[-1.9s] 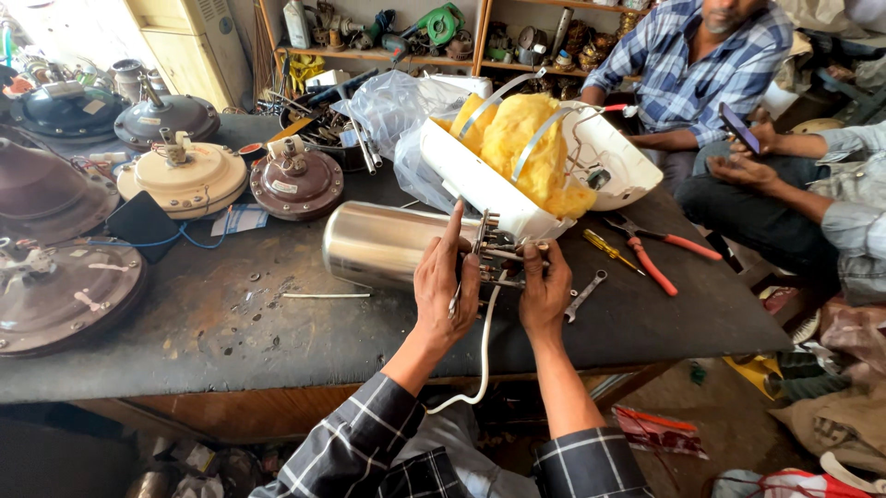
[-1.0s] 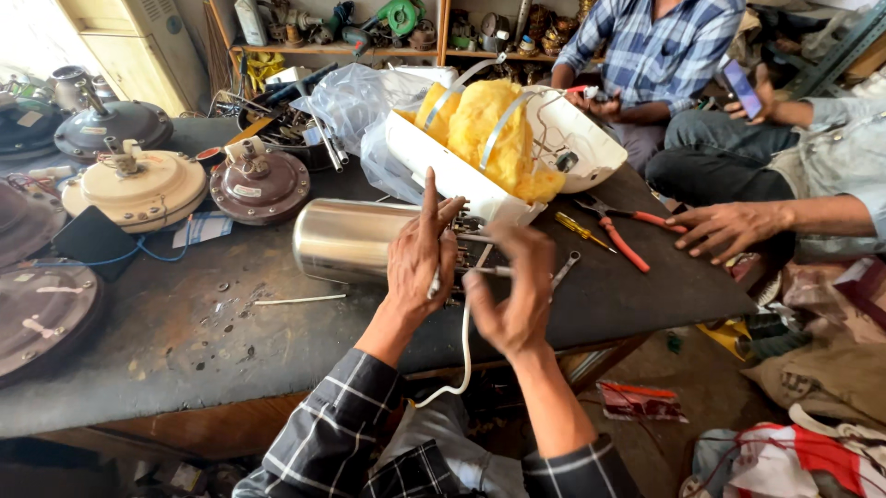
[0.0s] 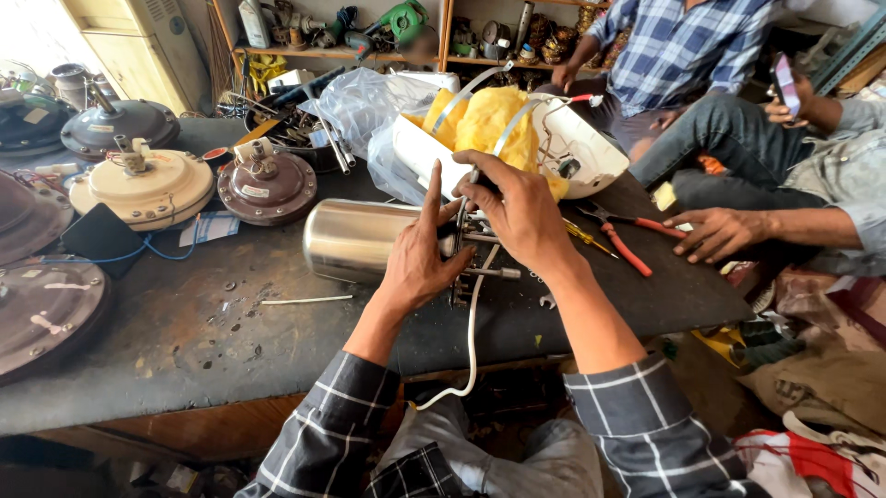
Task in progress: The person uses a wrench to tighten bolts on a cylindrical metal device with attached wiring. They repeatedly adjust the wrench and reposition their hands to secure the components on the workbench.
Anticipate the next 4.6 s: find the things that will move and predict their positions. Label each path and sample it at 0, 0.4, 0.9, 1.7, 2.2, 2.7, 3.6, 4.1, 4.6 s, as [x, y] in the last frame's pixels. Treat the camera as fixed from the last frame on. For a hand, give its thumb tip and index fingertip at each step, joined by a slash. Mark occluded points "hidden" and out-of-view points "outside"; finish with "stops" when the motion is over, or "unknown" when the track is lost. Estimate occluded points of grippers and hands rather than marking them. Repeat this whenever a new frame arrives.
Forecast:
dark slim open-end wrench: [462, 210] [456, 209] [453, 218] [444, 197] [442, 210] [443, 214] [447, 201] [449, 196] [453, 194]
silver combination wrench: [550, 297] [550, 297] [550, 297] [550, 297] [541, 297] [528, 279] [477, 211] [482, 198] [434, 189]
left hand: [469, 253]/[429, 160] [473, 254]/[428, 162] [477, 252]/[429, 162] [451, 206]/[460, 196] [448, 220]/[459, 210] [453, 228]/[461, 203] [453, 215]/[461, 201] stops
right hand: [459, 184]/[459, 156] [440, 174]/[441, 145] [440, 190]/[433, 149] [545, 193]/[539, 158] [563, 295]/[547, 286] [565, 275]/[560, 258] [490, 210]/[500, 210] [522, 174]/[518, 174] [486, 171]/[483, 154]

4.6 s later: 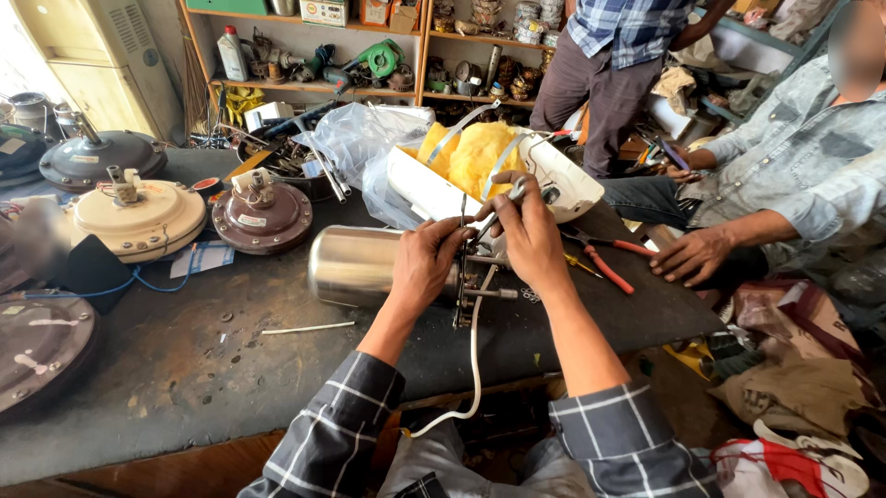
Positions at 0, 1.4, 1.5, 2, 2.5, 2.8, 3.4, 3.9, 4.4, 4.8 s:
dark slim open-end wrench: [464, 217] hidden hidden [402, 226] [439, 277] [446, 259] [459, 252] [467, 260] [465, 259] [463, 299]
silver combination wrench: [498, 210] [490, 210] [489, 211] [493, 216] [492, 222] [493, 220] [492, 220] [498, 227] [499, 240] [484, 249]
left hand: [465, 230]/[467, 218] [485, 233]/[474, 231] [483, 229]/[473, 237] [435, 212]/[440, 199] [456, 262]/[451, 237] [459, 246]/[450, 222] [467, 253]/[458, 228] [469, 265]/[465, 227] [461, 276]/[464, 238] [466, 305]/[446, 258]
right hand: [497, 196]/[493, 181] [473, 205]/[487, 191] [473, 205]/[486, 193] [483, 202]/[498, 198] [482, 206]/[497, 203] [484, 208]/[498, 202] [488, 205]/[496, 195] [477, 229]/[495, 192] [451, 291]/[522, 182] [442, 293]/[510, 196]

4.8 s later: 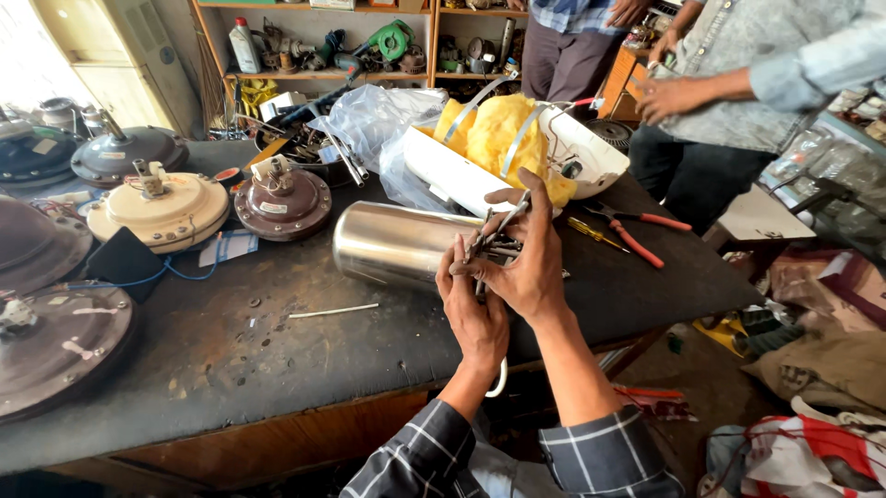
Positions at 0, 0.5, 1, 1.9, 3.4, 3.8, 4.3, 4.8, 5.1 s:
dark slim open-end wrench: [480, 281] [478, 276] [477, 277] hidden [428, 159] [430, 180] [456, 231] [464, 240] [463, 253]
silver combination wrench: [500, 225] [509, 220] [518, 197] [509, 177] [509, 279] [509, 280] [509, 285] [506, 288] [507, 295]
left hand: [483, 286]/[461, 239] [497, 281]/[453, 240] [492, 276]/[451, 229] [488, 200]/[494, 182] [434, 155]/[452, 150] [442, 187]/[445, 173] [476, 217]/[471, 205] [477, 224]/[474, 210] [477, 235]/[477, 217]
right hand: [458, 274]/[524, 172] [474, 213]/[505, 200] [497, 175]/[519, 182] [490, 173]/[511, 177] [504, 266]/[504, 265] [503, 269]/[504, 269] [499, 273]/[503, 271] [501, 280]/[500, 273] [499, 284]/[498, 276]

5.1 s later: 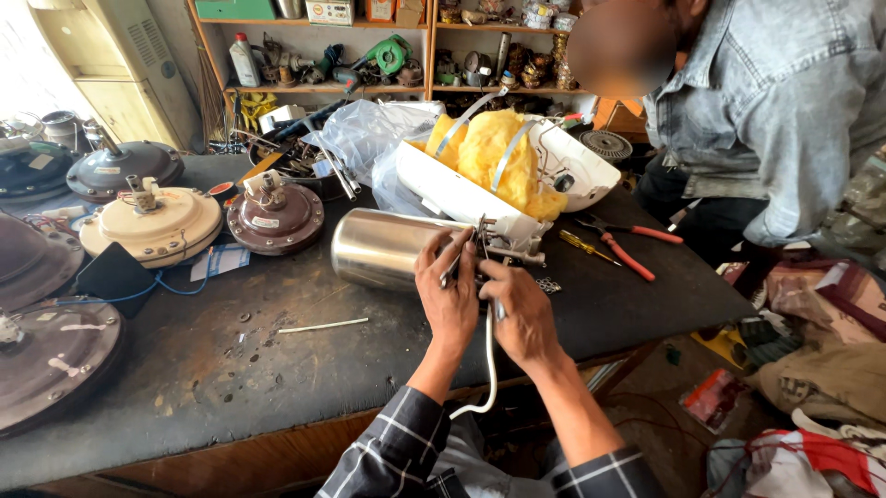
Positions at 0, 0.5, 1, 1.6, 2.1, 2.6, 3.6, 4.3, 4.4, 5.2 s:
stainless steel cylindrical heater tank with white cord: [403, 252] [402, 252] [403, 252] [408, 242] [410, 237] [411, 235] [412, 235] [408, 230] [407, 232] [415, 233]
silver combination wrench: [498, 304] [551, 251] [515, 200] [507, 211] [509, 205] [480, 285] [518, 199] [476, 293] [486, 276] [527, 199]
left hand: [469, 245]/[469, 227] [467, 255]/[465, 235] [469, 258]/[467, 236] [463, 263]/[462, 241] [466, 256]/[466, 237] [467, 250]/[469, 231] stops
right hand: [491, 293]/[490, 286] [544, 243]/[541, 240] [515, 187]/[510, 191] [498, 210]/[506, 209] [500, 201]/[505, 201] [481, 310]/[471, 302] [522, 184]/[521, 186] [485, 296]/[473, 292] [498, 275]/[492, 271] [530, 184]/[525, 190]

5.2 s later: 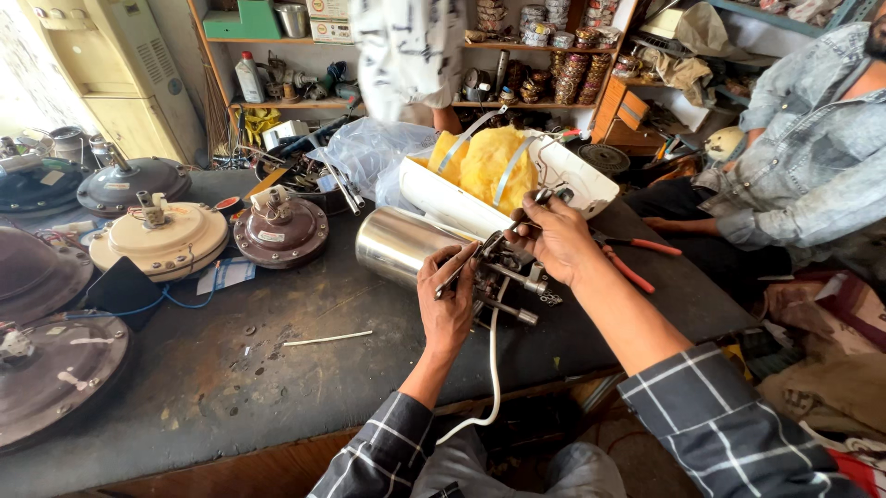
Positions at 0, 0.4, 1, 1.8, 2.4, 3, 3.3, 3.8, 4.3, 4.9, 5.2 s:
silver combination wrench: [526, 214] [513, 210] [536, 238] [527, 212] [488, 291] [529, 220] [536, 214] [522, 211] [475, 301] [537, 209] [531, 213]
right hand: [529, 199]/[524, 206] [512, 205]/[516, 205] [520, 239]/[529, 238] [520, 200]/[523, 199] [483, 317]/[474, 312] [538, 200]/[538, 200] [535, 204]/[531, 207] [520, 197]/[524, 197] [475, 306]/[467, 299] [539, 191]/[538, 194] [536, 197]/[532, 201]

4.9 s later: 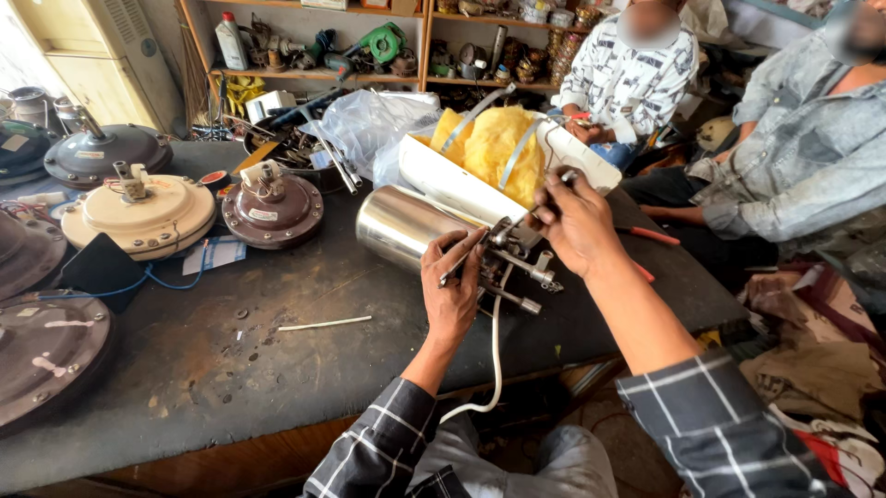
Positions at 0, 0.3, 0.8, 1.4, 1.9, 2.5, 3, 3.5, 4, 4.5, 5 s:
silver combination wrench: [548, 196] [541, 200] [543, 214] [547, 236] [538, 199] [604, 210] [599, 237] [595, 264] stops
right hand: [552, 177]/[550, 181] [547, 183]/[543, 188] [466, 297]/[471, 292] [528, 231]/[531, 228] [544, 174]/[540, 179] [591, 216]/[595, 211] [545, 225]/[553, 222] [505, 243]/[512, 237] [500, 241]/[507, 235] [496, 249]/[512, 238] [498, 249]/[512, 234]

